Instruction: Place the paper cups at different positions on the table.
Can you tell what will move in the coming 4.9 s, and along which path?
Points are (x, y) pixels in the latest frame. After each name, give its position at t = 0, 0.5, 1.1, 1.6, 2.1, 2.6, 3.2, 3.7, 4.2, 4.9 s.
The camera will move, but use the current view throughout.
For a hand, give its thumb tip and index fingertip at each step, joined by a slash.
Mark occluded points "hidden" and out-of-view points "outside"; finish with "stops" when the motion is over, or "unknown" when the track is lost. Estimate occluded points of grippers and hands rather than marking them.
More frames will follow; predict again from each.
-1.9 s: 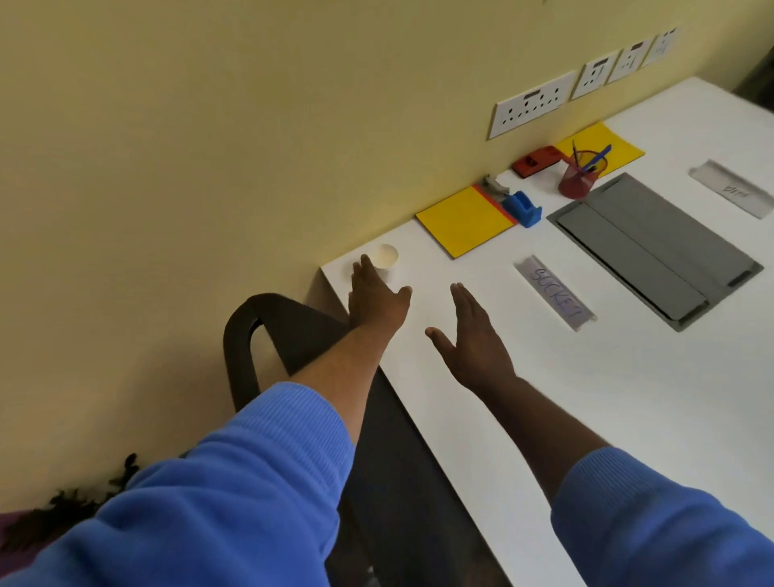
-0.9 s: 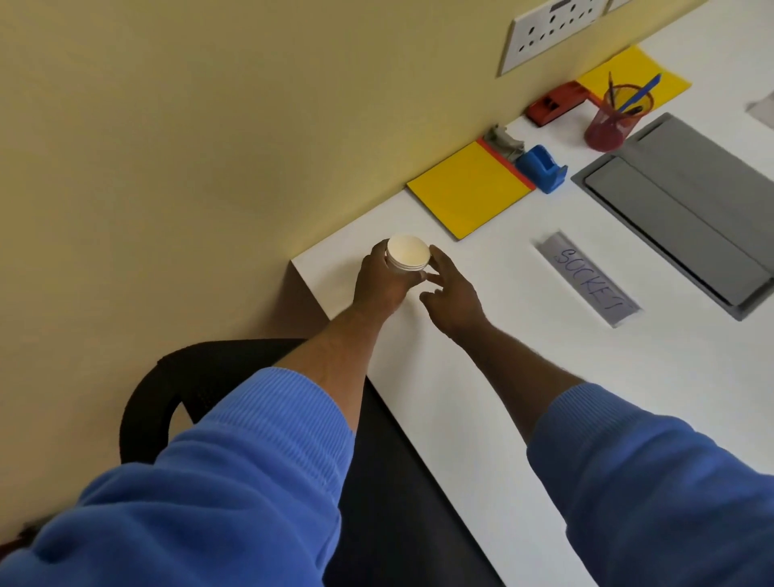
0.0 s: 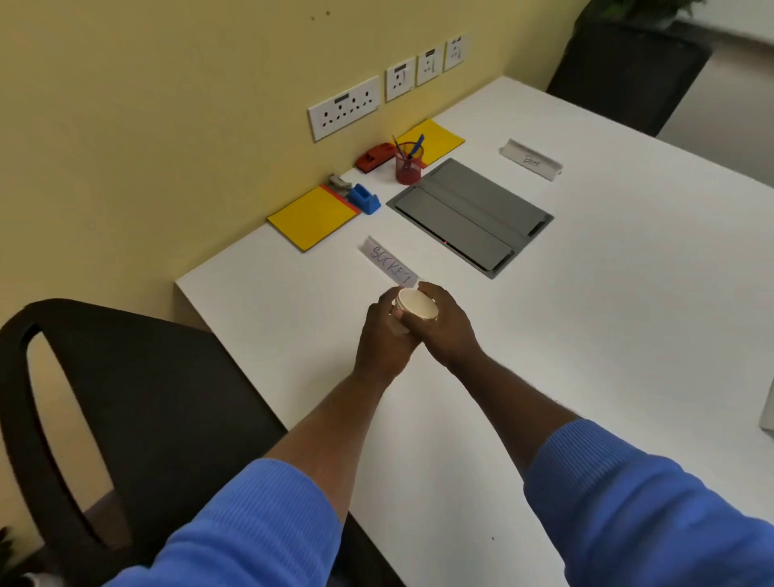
white paper cup: (416, 304) (472, 326) (499, 296) (495, 293) (490, 297) stops
white paper cup: hidden hidden (470, 324) (471, 323) (470, 324) (512, 342) (655, 466) outside hidden hidden
white paper cup: hidden hidden (461, 334) (463, 333) (463, 334) (499, 353) hidden hidden hidden hidden
left hand: (424, 329)/(399, 291) (487, 354)/(458, 313) (482, 343)/(457, 314) (483, 341)/(458, 315) (481, 344)/(456, 316) (527, 367)/(498, 326) (644, 499)/(624, 420) outside unknown
right hand: (399, 310)/(415, 287) (463, 329)/(479, 301) (499, 287)/(516, 266) (482, 295)/(506, 271) (477, 297)/(505, 274) (517, 338)/(543, 316) (619, 463)/(654, 420) outside outside unknown

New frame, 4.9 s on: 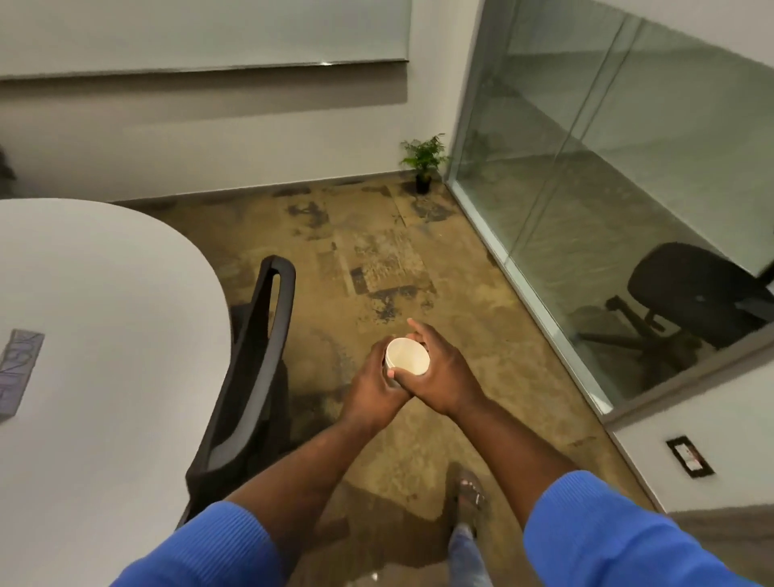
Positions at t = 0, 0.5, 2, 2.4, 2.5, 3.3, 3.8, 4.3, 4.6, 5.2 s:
white paper cup: (408, 357) (388, 211) (45, 165) outside outside outside stops
white paper cup: hidden hidden (61, 161) (27, 211) (23, 225) (25, 260) outside outside outside outside
left hand: (418, 374)/(404, 335) (404, 216)/(386, 195) (66, 153)/(32, 161) (35, 199)/(10, 223) (33, 212)/(11, 236) (32, 250)/(11, 271) outside outside outside outside
right hand: (391, 366)/(410, 313) (383, 219)/(379, 182) (55, 151)/(10, 147) outside outside outside outside outside outside outside

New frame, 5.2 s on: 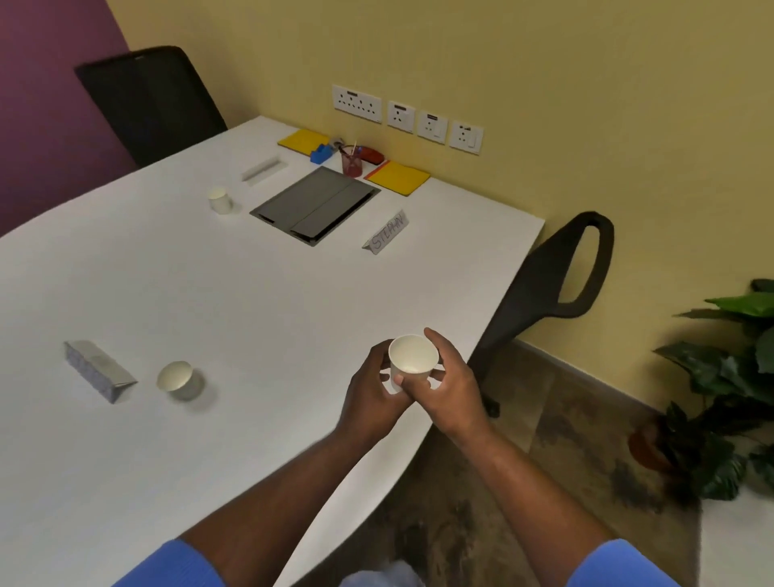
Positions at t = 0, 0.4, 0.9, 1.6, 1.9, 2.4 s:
white paper cup: (412, 361) (460, 261) (477, 190) (444, 192) (427, 187) (424, 190)
left hand: (429, 380)/(406, 340) (476, 270)/(453, 245) (490, 200)/(459, 195) (453, 237)/(429, 232) stops
right hand: (399, 372)/(426, 329) (451, 268)/(462, 241) (475, 199)/(472, 179) (440, 199)/(441, 183) (424, 195)/(428, 181) (427, 205)/(432, 185)

